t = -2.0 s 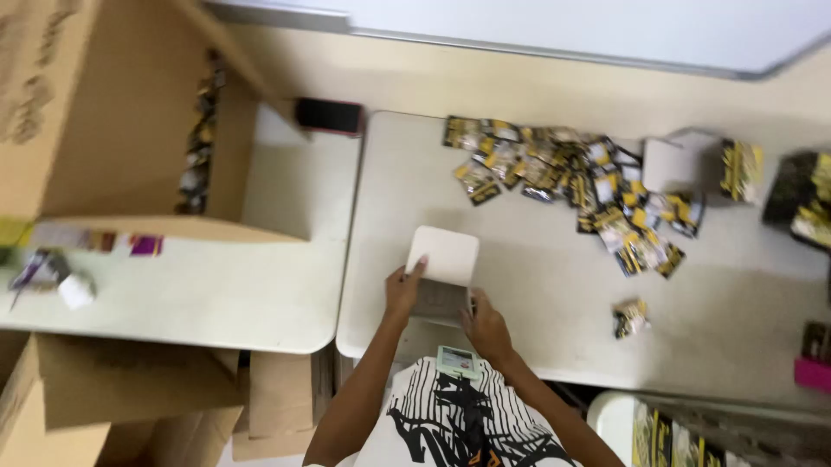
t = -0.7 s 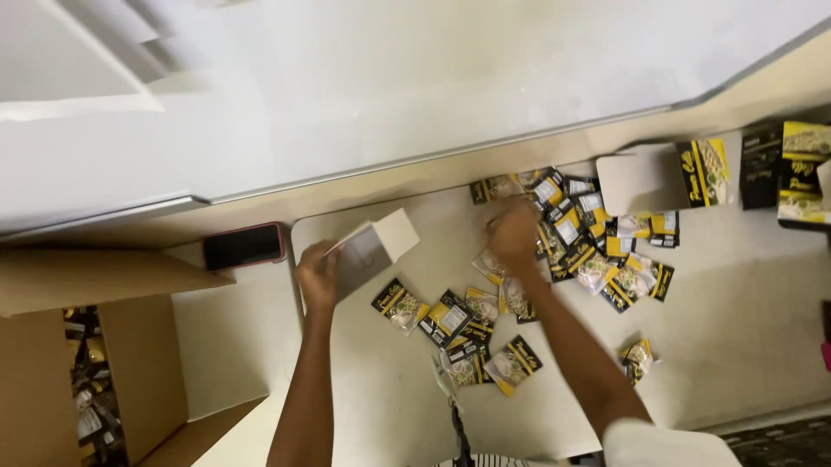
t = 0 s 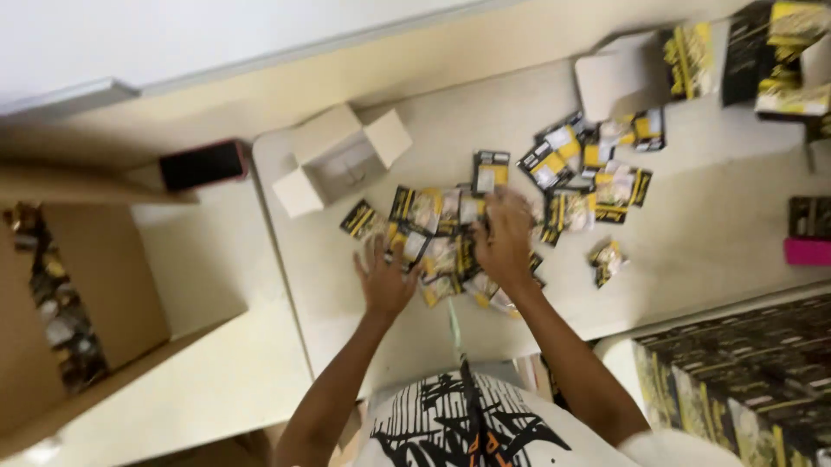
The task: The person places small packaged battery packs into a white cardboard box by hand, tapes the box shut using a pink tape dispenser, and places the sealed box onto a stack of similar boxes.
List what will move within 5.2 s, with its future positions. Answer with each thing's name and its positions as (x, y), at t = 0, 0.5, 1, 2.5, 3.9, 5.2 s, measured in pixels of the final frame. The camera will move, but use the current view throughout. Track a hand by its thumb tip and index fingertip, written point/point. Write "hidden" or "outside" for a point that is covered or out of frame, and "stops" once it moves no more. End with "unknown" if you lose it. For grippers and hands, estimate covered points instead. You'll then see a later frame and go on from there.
white cardboard box: (343, 163) (347, 168) (335, 279) (329, 370) stops
black and yellow packet: hidden hidden hidden hidden (440, 325) (399, 323)
black and yellow packet: hidden hidden (526, 295) (526, 295) (494, 303) (497, 307)
left hand: (421, 267)/(402, 240) (348, 209)/(345, 181) (332, 315)/(338, 302) (409, 387)/(410, 362) (454, 336)/(452, 321) (422, 343)/(404, 306)
right hand: (468, 231)/(481, 198) (479, 297)/(491, 274) (421, 273)/(413, 250) (448, 334)/(462, 308) (491, 308)/(508, 289) (461, 312)/(479, 286)

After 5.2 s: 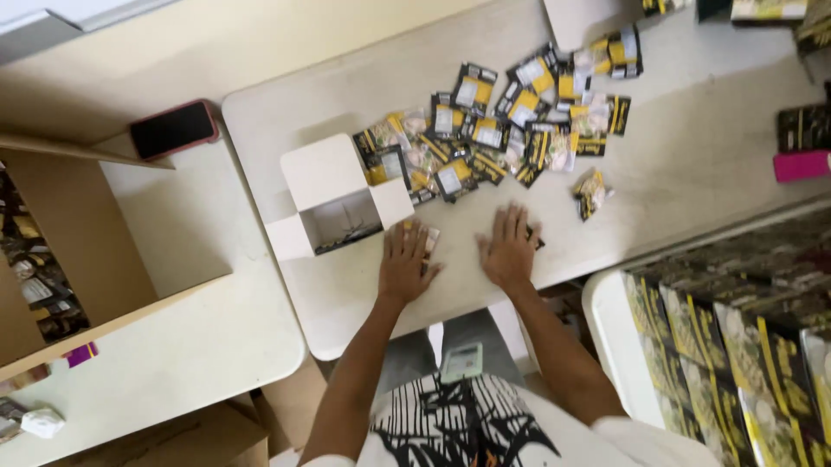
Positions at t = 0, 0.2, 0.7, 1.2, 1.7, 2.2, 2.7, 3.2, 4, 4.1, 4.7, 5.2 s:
black and yellow packet: (418, 243) (413, 272) (416, 269) (387, 180) hidden hidden hidden hidden hidden hidden hidden hidden
black and yellow packet: (519, 237) (512, 239) (506, 250) (412, 174) hidden hidden hidden hidden hidden hidden hidden hidden
black and yellow packet: hidden hidden hidden hidden hidden hidden (440, 240) (412, 243) (408, 256) (408, 264) (377, 255) (379, 186)
black and yellow packet: hidden hidden hidden hidden hidden hidden (466, 222) (463, 231) (460, 247) (455, 250) (471, 267) (399, 180)
left hand: (441, 265)/(423, 226) (435, 312)/(425, 261) (410, 277)/(412, 279) (365, 204)/(380, 174) (379, 231)/(386, 219) (389, 244)/(379, 226) (456, 264)/(458, 235) (406, 265)/(416, 244) (438, 281)/(406, 238) (437, 299)/(405, 248) (369, 264)/(374, 250) (359, 196)/(373, 178)
right hand: (482, 236)/(503, 208) (493, 246)/(527, 215) (501, 246)/(518, 245) (430, 174)/(414, 157) (412, 231)/(402, 219) (486, 205)/(484, 175) (492, 244)/(483, 236) (459, 254)/(461, 230) (450, 257)/(472, 226) (449, 261)/(463, 230) (475, 279)/(464, 262) (420, 191)/(397, 171)

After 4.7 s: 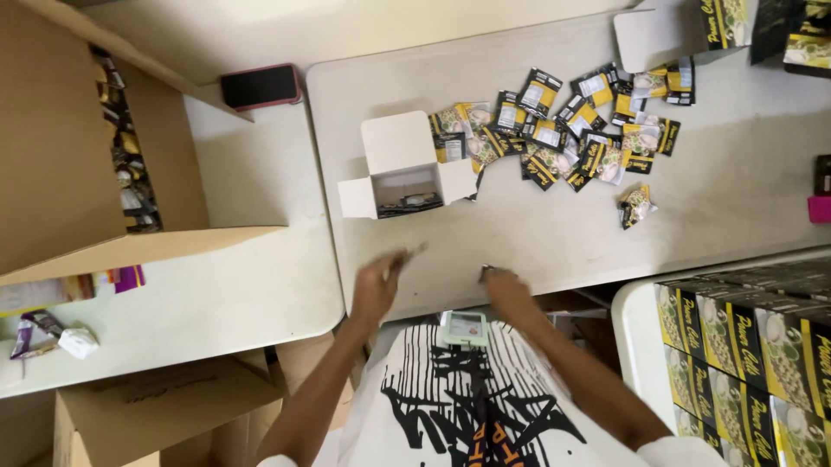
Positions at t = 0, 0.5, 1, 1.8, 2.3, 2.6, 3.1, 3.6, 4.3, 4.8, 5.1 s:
black and yellow packet: (408, 256) (413, 191) hidden hidden hidden hidden hidden hidden hidden hidden hidden
black and yellow packet: (492, 275) (432, 186) hidden hidden hidden hidden hidden hidden hidden hidden hidden
black and yellow packet: hidden hidden hidden hidden (453, 267) (425, 248) (420, 260) (425, 266) (421, 214) (417, 178) hidden
black and yellow packet: hidden hidden hidden (505, 201) (494, 243) (497, 248) (494, 251) (490, 246) (503, 202) (439, 175) hidden
left hand: (400, 264)/(405, 250) (394, 200)/(407, 184) (416, 219)/(420, 194) (415, 265)/(402, 248) (461, 277)/(464, 253) (442, 283)/(444, 248) (458, 305)/(427, 249) (457, 312)/(428, 251) (415, 217)/(416, 219) (426, 208)/(416, 165) (429, 213)/(420, 171)
right hand: (496, 287)/(486, 270) (451, 196)/(430, 177) (448, 215)/(434, 201) (493, 219)/(504, 190) (492, 263)/(483, 229) (468, 288)/(488, 235) (490, 261)/(486, 247) (471, 262)/(489, 225) (503, 206)/(500, 196) (453, 196)/(439, 170) (460, 165)/(450, 154)

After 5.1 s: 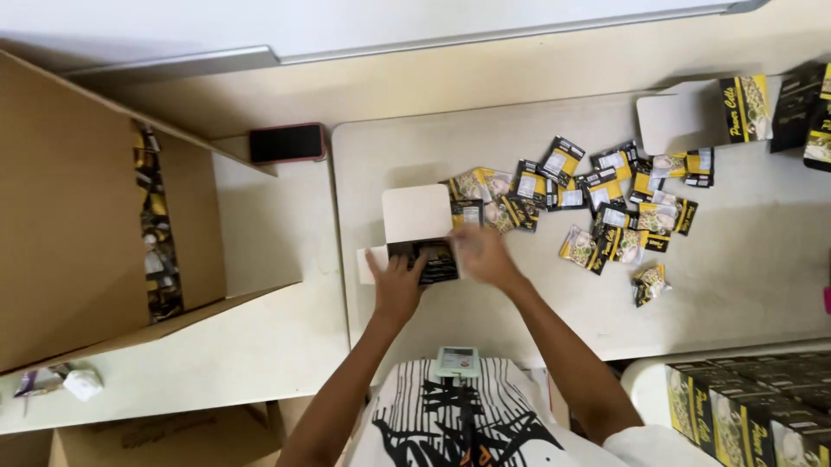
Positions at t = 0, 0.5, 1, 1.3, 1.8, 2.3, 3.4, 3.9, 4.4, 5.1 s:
black and yellow packet: hidden (469, 266) (447, 284) (445, 291) (434, 322) (409, 257) hidden hidden hidden hidden
black and yellow packet: hidden (506, 255) (493, 272) (489, 279) (512, 277) (430, 254) hidden hidden hidden hidden
black and yellow packet: hidden (527, 208) (527, 208) (527, 208) (527, 208) (527, 208) (517, 224) (517, 262) stops
left hand: (429, 289)/(423, 249) (415, 268)/(405, 240) (462, 313)/(457, 280) (456, 314)/(451, 276) (432, 322)/(423, 320) (414, 273)/(406, 247) (405, 317)/(392, 322) (407, 312)/(436, 268) (430, 317)/(481, 325) (472, 359)/(472, 359)
right hand: (462, 247)/(452, 235) (471, 295)/(465, 268) (483, 290)/(491, 262) (488, 286)/(506, 256) (513, 274)/(517, 265) (451, 261)/(430, 243) (507, 228)/(519, 216) (473, 298)/(466, 306) (438, 373)/(446, 378) (461, 326)/(445, 335)

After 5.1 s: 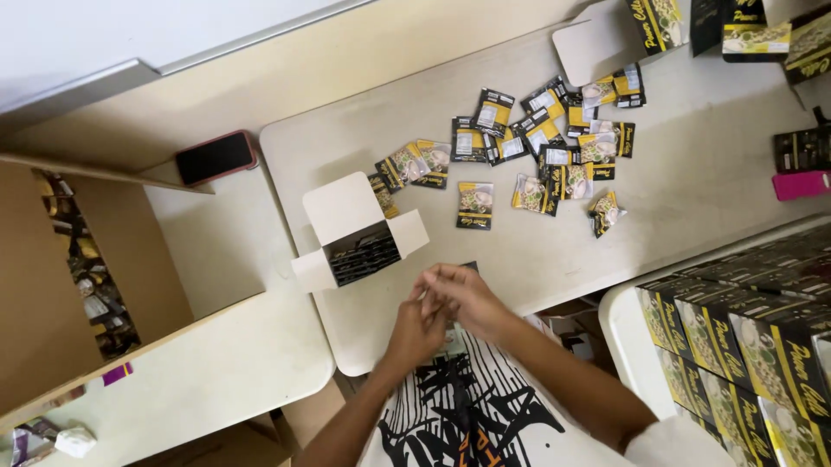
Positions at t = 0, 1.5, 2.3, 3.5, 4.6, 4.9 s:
black and yellow packet: (467, 270) (433, 282) (416, 273) hidden hidden hidden
black and yellow packet: (474, 205) (481, 256) (495, 235) hidden hidden hidden
left hand: (449, 307)/(451, 307) (449, 309)/(429, 265) (399, 269)/(403, 270) (368, 251)/(365, 241) (424, 279)/(412, 251) (439, 312)/(418, 257)
right hand: (433, 275)/(419, 286) (480, 261)/(495, 241) (497, 233)/(492, 224) (452, 137)/(447, 118) (477, 265)/(490, 238) (467, 320)/(457, 270)

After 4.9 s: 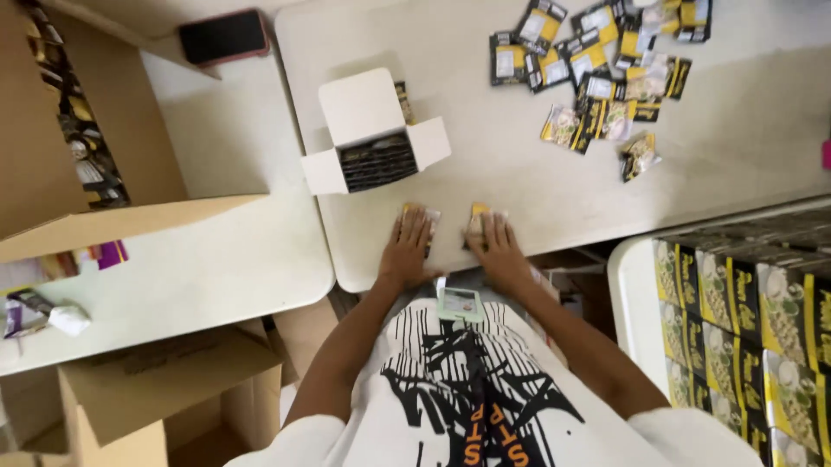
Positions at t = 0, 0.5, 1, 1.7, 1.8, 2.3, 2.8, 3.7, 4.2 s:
black and yellow packet: (418, 227) (415, 235) (411, 257) (393, 145) (393, 143) hidden hidden hidden hidden
black and yellow packet: (486, 226) (491, 219) (490, 241) (419, 138) (419, 136) hidden hidden hidden hidden
left hand: (448, 272)/(425, 215) (446, 276)/(416, 218) (417, 278)/(418, 247) (380, 157)/(387, 141) (379, 159)/(385, 142) (379, 149)/(381, 149) (369, 171)/(358, 160) (367, 214)/(358, 206) (309, 254)/(292, 252)
right hand: (478, 279)/(467, 227) (488, 249)/(488, 273) (491, 272)/(473, 237) (440, 130)/(423, 121) (433, 143)/(422, 133) (432, 142)/(432, 145) (442, 167)/(439, 158) (436, 184)/(429, 160) (448, 47)/(456, 28)

